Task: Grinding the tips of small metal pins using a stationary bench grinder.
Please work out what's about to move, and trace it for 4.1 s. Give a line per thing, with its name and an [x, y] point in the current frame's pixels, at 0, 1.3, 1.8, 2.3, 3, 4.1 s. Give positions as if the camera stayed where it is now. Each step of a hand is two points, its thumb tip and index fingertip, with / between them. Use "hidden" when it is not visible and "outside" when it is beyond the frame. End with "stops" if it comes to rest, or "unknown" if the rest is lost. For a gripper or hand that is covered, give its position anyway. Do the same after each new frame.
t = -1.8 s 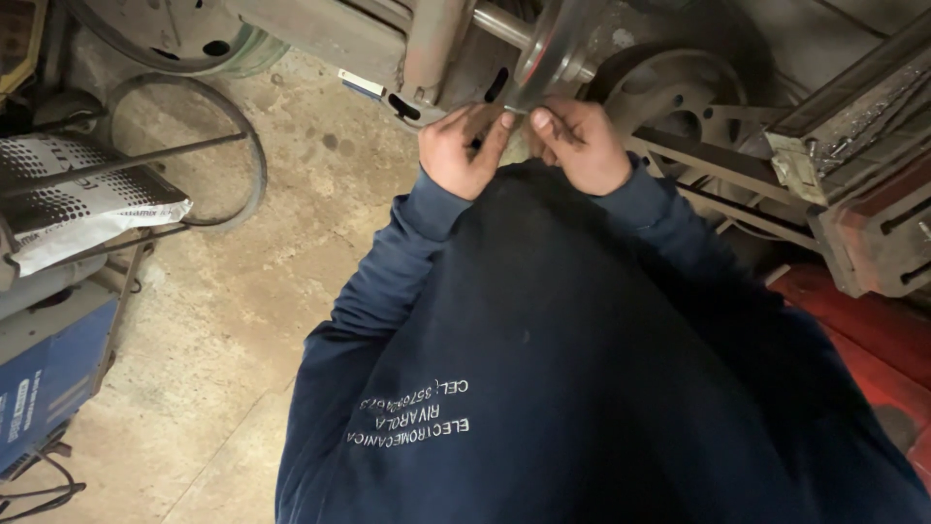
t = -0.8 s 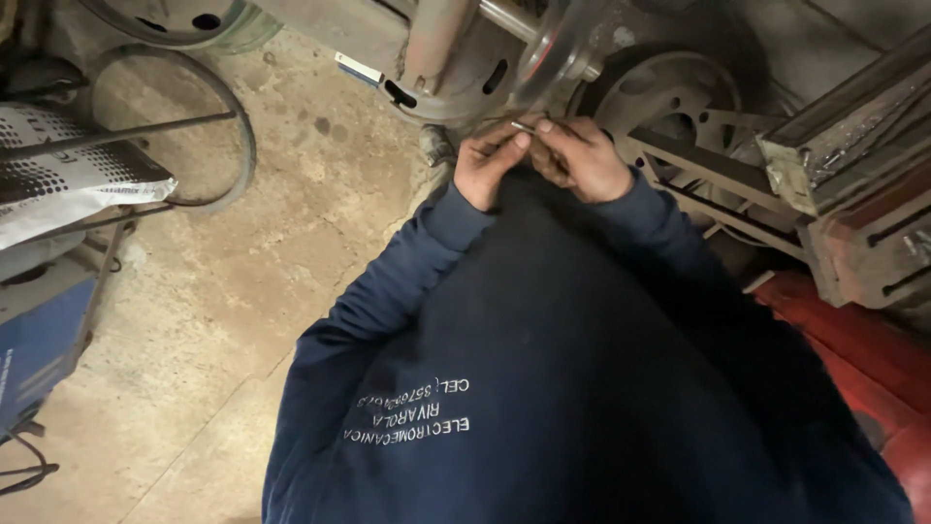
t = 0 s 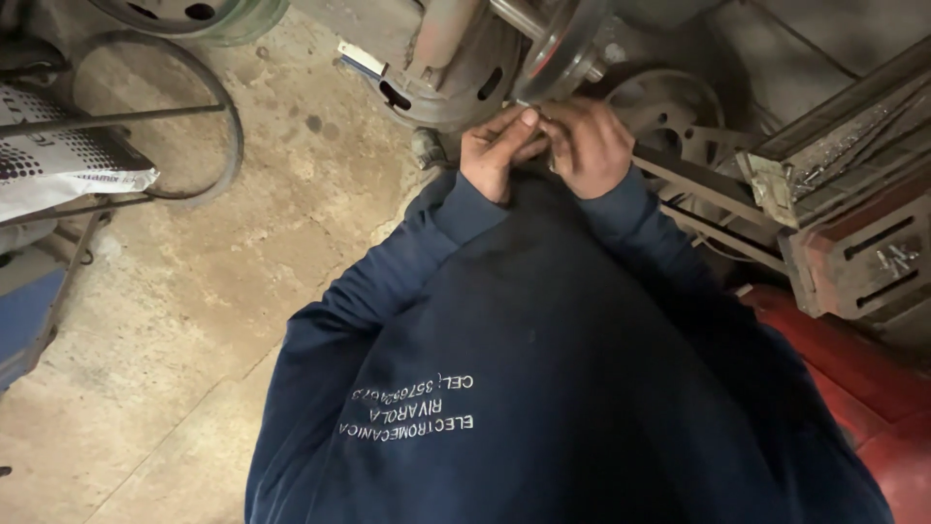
small metal pin: [525, 105] [537, 113] [526, 119] [559, 185] [706, 375] [704, 365]
left hand: [526, 117]/[541, 114] [531, 122]/[537, 120] [527, 131]/[533, 130] [563, 192]/[567, 180] outside outside
right hand: [549, 120]/[551, 106] [551, 124]/[544, 128] [556, 122]/[541, 142] [574, 195]/[555, 209] [700, 376]/[696, 365] [706, 367]/[699, 351]

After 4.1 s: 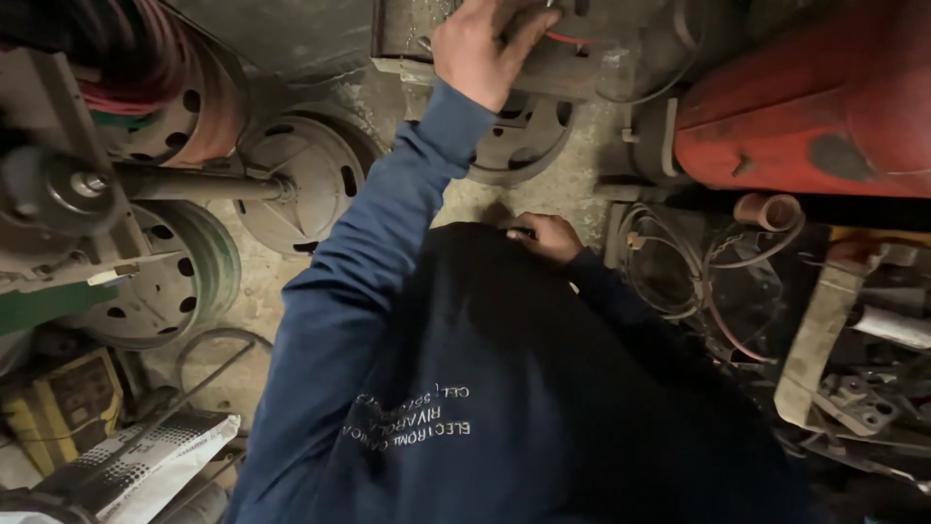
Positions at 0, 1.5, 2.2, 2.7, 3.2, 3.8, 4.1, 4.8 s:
small metal pin: hidden hidden hidden hidden [223, 249] [114, 230] [114, 223] [118, 218]
left hand: [547, 12]/outside [344, 242]/[356, 245] [351, 257]/[357, 260] [348, 231]/[361, 238] [230, 254]/[237, 242] [152, 250]/[149, 224] [155, 249]/[148, 223] [157, 251]/[135, 225]

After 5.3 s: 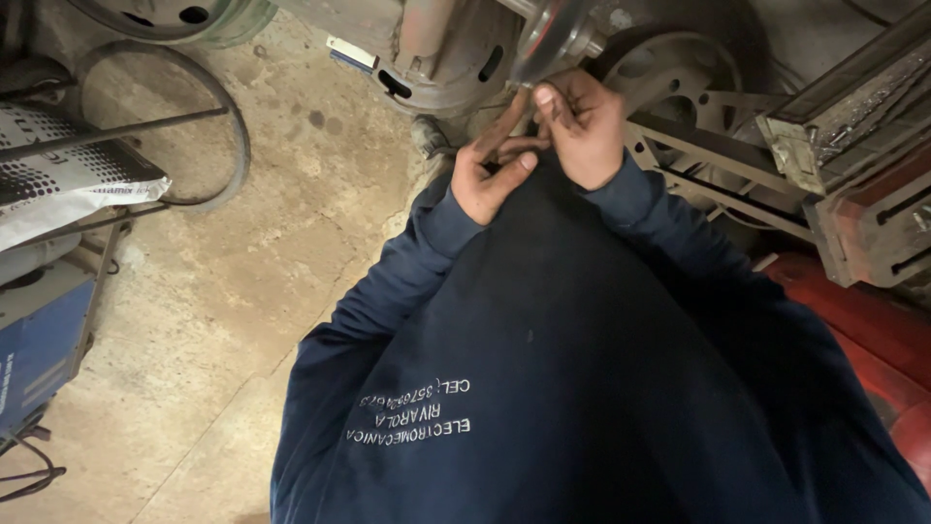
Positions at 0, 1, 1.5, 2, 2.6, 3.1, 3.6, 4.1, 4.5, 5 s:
small metal pin: [528, 87] [531, 93] [521, 94] [522, 93] [522, 122] [516, 119] [511, 105] [511, 94] [513, 86] [515, 84]
left hand: [531, 162]/[520, 99] [528, 157]/[523, 101] [514, 139]/[513, 101] [512, 139]/[513, 97] [504, 142]/[512, 120] [492, 129]/[494, 113] [498, 110]/[496, 89] [496, 96]/[492, 81] [496, 86]/[493, 70] [496, 83]/[499, 76]
right hand: [542, 92]/[542, 99] [551, 83]/[534, 110] [530, 103]/[518, 118] [532, 101]/[518, 118] [512, 137]/[512, 153] [520, 128]/[529, 121] [528, 115]/[528, 108] [529, 103]/[530, 97] [536, 95]/[531, 103] [541, 89]/[523, 105]

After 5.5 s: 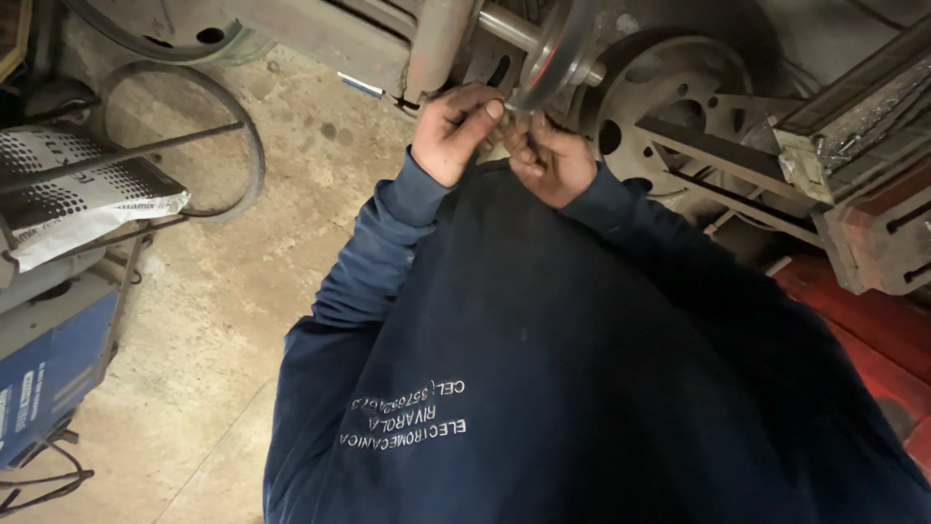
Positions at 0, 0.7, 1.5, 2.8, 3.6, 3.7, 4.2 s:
left hand: [495, 108]/[507, 108] [498, 107]/[503, 122] [488, 109]/[493, 122] [494, 91]/[494, 130] [491, 95]/[498, 139] [491, 104]/[495, 138] [496, 112]/[501, 106]

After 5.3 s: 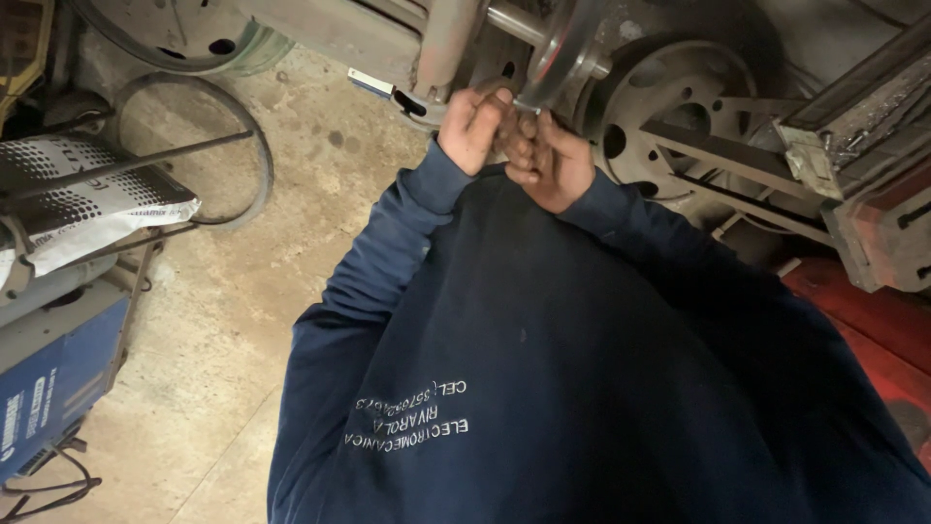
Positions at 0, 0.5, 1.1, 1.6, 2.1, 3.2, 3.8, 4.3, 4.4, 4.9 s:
left hand: [505, 95]/[514, 109] [504, 93]/[506, 122] [504, 89]/[506, 125] [496, 97]/[492, 139] [516, 123]/[517, 123] [526, 115]/[522, 128] [527, 113]/[521, 131] [526, 121]/[519, 124] [525, 130]/[520, 123] [520, 123]/[521, 115]
right hand: [548, 110]/[533, 134] [549, 111]/[533, 131] [547, 112]/[533, 135] [545, 118]/[532, 143] [537, 128]/[544, 116] [542, 123]/[540, 123] [554, 108]/[533, 123] [552, 112]/[570, 137] [553, 118]/[564, 143] [543, 123]/[544, 107]

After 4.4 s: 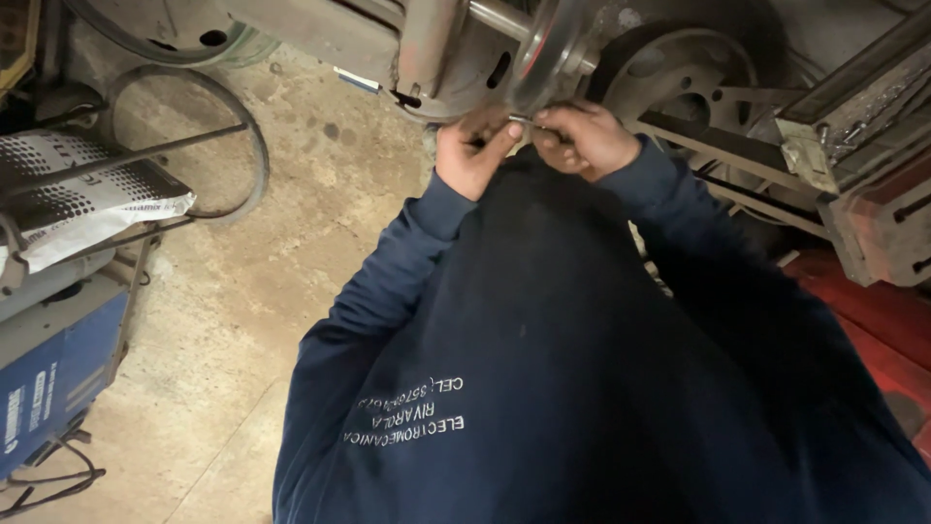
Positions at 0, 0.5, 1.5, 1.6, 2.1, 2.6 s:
left hand: [516, 128]/[512, 121] [511, 121]/[512, 112] [511, 110]/[502, 103] [510, 111]/[503, 103] [508, 134]/[513, 121] [512, 121]/[514, 114]
right hand: [544, 115]/[556, 141] [534, 122]/[534, 106] [537, 114]/[530, 132] [540, 114]/[533, 140] [531, 126]/[512, 144] [530, 120]/[510, 145]

